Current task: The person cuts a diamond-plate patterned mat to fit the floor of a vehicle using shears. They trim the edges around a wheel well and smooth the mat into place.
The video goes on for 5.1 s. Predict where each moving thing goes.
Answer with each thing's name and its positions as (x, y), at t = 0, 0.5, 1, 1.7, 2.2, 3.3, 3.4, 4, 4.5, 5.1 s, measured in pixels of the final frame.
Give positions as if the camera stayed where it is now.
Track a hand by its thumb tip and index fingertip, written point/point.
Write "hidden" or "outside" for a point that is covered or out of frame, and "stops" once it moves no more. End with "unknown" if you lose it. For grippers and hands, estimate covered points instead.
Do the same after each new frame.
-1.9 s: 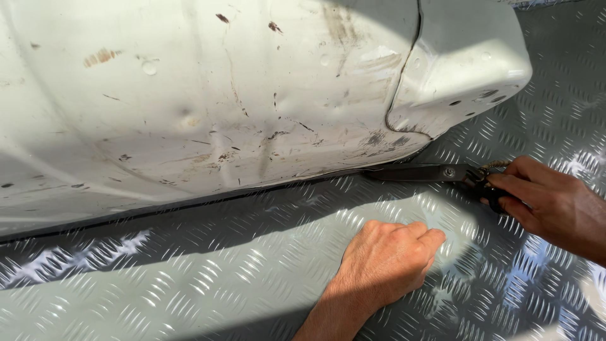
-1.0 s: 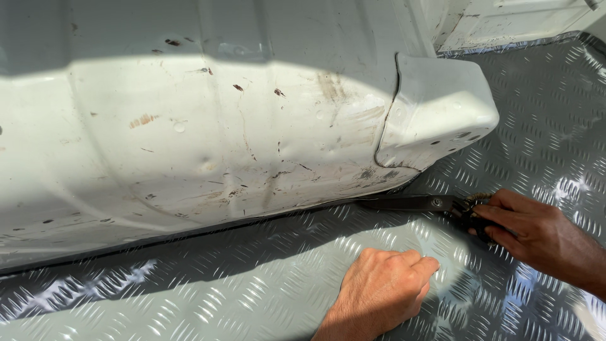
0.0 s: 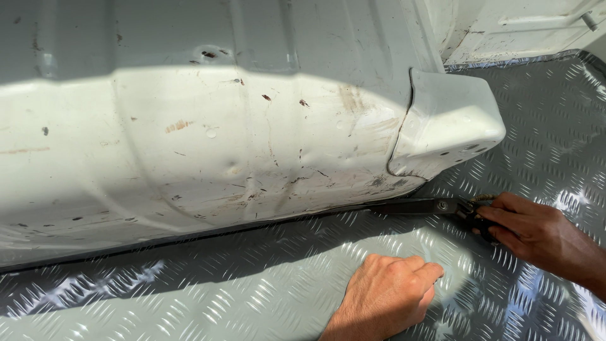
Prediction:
large metal shears with wrapped handles: (443, 207) (442, 203) (437, 202) (427, 200) (420, 202) (459, 251) (508, 264) (485, 250) (486, 242) (491, 246)
left hand: (426, 286)/(429, 281) (425, 286)/(426, 283) (429, 287)/(425, 285) (423, 283)/(423, 285) (422, 287)/(425, 284) (439, 292)/(444, 290) (374, 241)/(369, 246) (525, 323)/(508, 295) outside outside
right hand: (487, 237)/(477, 211) (490, 231)/(476, 206) (487, 226)/(472, 203) (477, 220)/(463, 198) (473, 225)/(455, 202) (497, 290)/(489, 264) (510, 304)/(515, 286) (492, 311)/(510, 295) (490, 298)/(505, 289) (492, 305)/(500, 288)

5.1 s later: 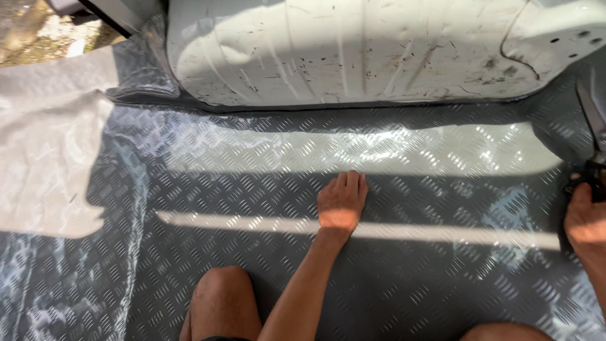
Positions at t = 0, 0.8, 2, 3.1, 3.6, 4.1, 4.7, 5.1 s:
large metal shears with wrapped handles: (597, 137) (468, 119) (456, 103) (476, 114) (529, 126) (512, 128) (470, 107) (459, 103)
left hand: (364, 177)/(354, 185) (367, 163)/(361, 159) (379, 114)/(387, 99) (382, 119)/(393, 102) (388, 115)/(392, 97) (374, 114)/(385, 94) (385, 111)/(386, 101) (384, 106)/(385, 101)
right hand: (581, 187)/(593, 173) (500, 144)/(498, 124) (502, 118)/(502, 114) (517, 136)/(513, 120) (536, 166)/(542, 155) (523, 165)/(531, 151) (508, 135)/(507, 115) (500, 126)/(494, 106)

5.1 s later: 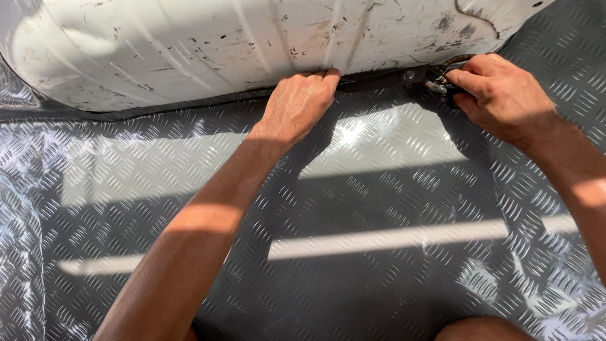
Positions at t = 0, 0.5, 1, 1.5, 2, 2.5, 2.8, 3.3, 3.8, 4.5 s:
large metal shears with wrapped handles: (410, 77) (411, 78) (417, 75) (415, 75) (413, 74) (409, 73) (397, 75) (389, 74) (387, 73) (377, 75)
left hand: (325, 91)/(325, 84) (317, 111)/(317, 98) (317, 125)/(315, 109) (318, 123)/(315, 110) (318, 122)/(314, 110) (316, 121)/(315, 112) (314, 122)/(315, 114) stops
right hand: (458, 100)/(449, 77) (458, 102)/(450, 82) (465, 97)/(455, 81) (464, 95)/(452, 79) (459, 95)/(452, 79) (452, 92)/(449, 78) (443, 97)/(440, 76) (439, 95)/(430, 73) (436, 91)/(428, 74) (424, 94)/(419, 76)

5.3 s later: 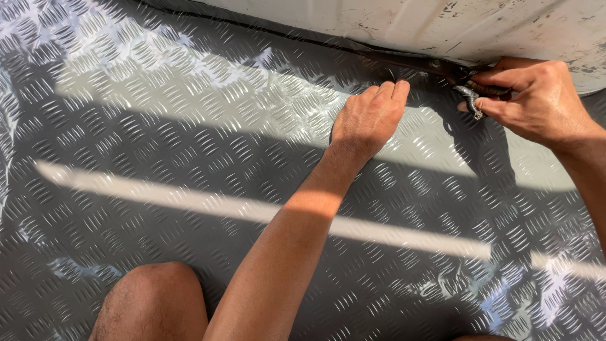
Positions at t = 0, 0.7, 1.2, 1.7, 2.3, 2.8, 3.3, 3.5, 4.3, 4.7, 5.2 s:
large metal shears with wrapped handles: (437, 66) (424, 63) (411, 61) (412, 61) (400, 57) (388, 52) (374, 51) (372, 50) (358, 45) (343, 43) (335, 41)
left hand: (386, 100)/(392, 97) (383, 100)/(387, 100) (290, 87)/(287, 69) (291, 86)/(286, 67) (292, 86)/(287, 68) (290, 85)/(287, 68) (287, 82)/(286, 69) (286, 82)/(286, 70) (280, 84)/(286, 69) stops
right hand: (483, 103)/(484, 80) (468, 99)/(468, 77) (452, 100)/(451, 73) (452, 96)/(452, 76) (441, 92)/(438, 69) (433, 87)/(430, 65) (414, 90)/(416, 62) (413, 88)/(414, 62) (402, 81)/(399, 59) (387, 80)/(386, 56) (377, 78)/(378, 56)

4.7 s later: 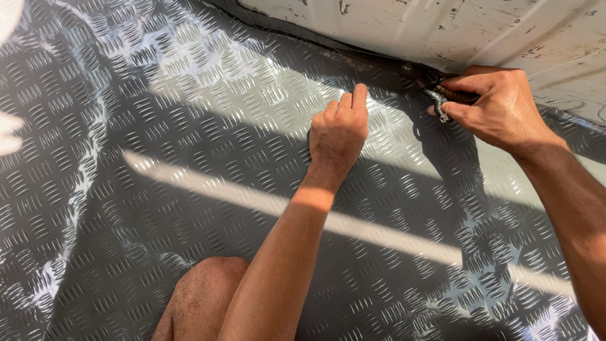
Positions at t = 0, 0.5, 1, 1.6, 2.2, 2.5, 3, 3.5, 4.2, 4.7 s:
large metal shears with wrapped handles: (409, 69) (402, 67) (395, 63) (380, 57) (369, 52) (361, 49) (346, 44) (341, 41) (320, 38) (318, 39)
left hand: (349, 101)/(355, 90) (349, 102)/(355, 88) (347, 102)/(356, 88) (349, 102)/(357, 89) (354, 100)/(358, 88) (356, 101)/(359, 88) (363, 96)/(359, 91) (367, 101)/(365, 93) stops
right hand: (448, 107)/(450, 85) (440, 104)/(441, 85) (431, 100)/(432, 79) (416, 93)/(418, 72) (404, 89)/(408, 66) (401, 85)/(401, 64) (389, 78)/(387, 56) (380, 75)/(379, 53) (357, 68)/(359, 47) (350, 73)/(355, 54)

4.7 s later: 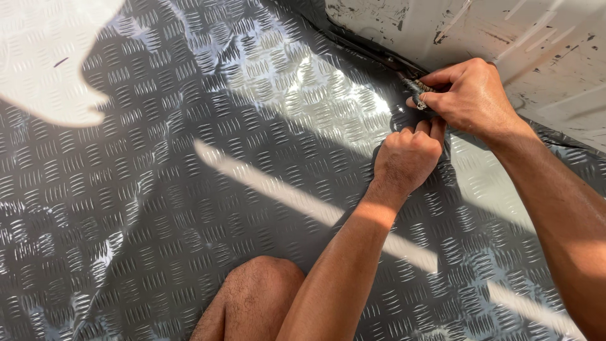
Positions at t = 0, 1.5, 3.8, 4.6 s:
large metal shears with wrapped handles: (393, 63) (591, 306) (574, 251) (520, 238)
left hand: (428, 133)/(429, 124) (424, 144)/(419, 139) (312, 16)/outside (318, 38)/(302, 14)
right hand: (419, 99)/(426, 81) (576, 334)/outside (529, 243)/(539, 252) (525, 218)/(525, 223)

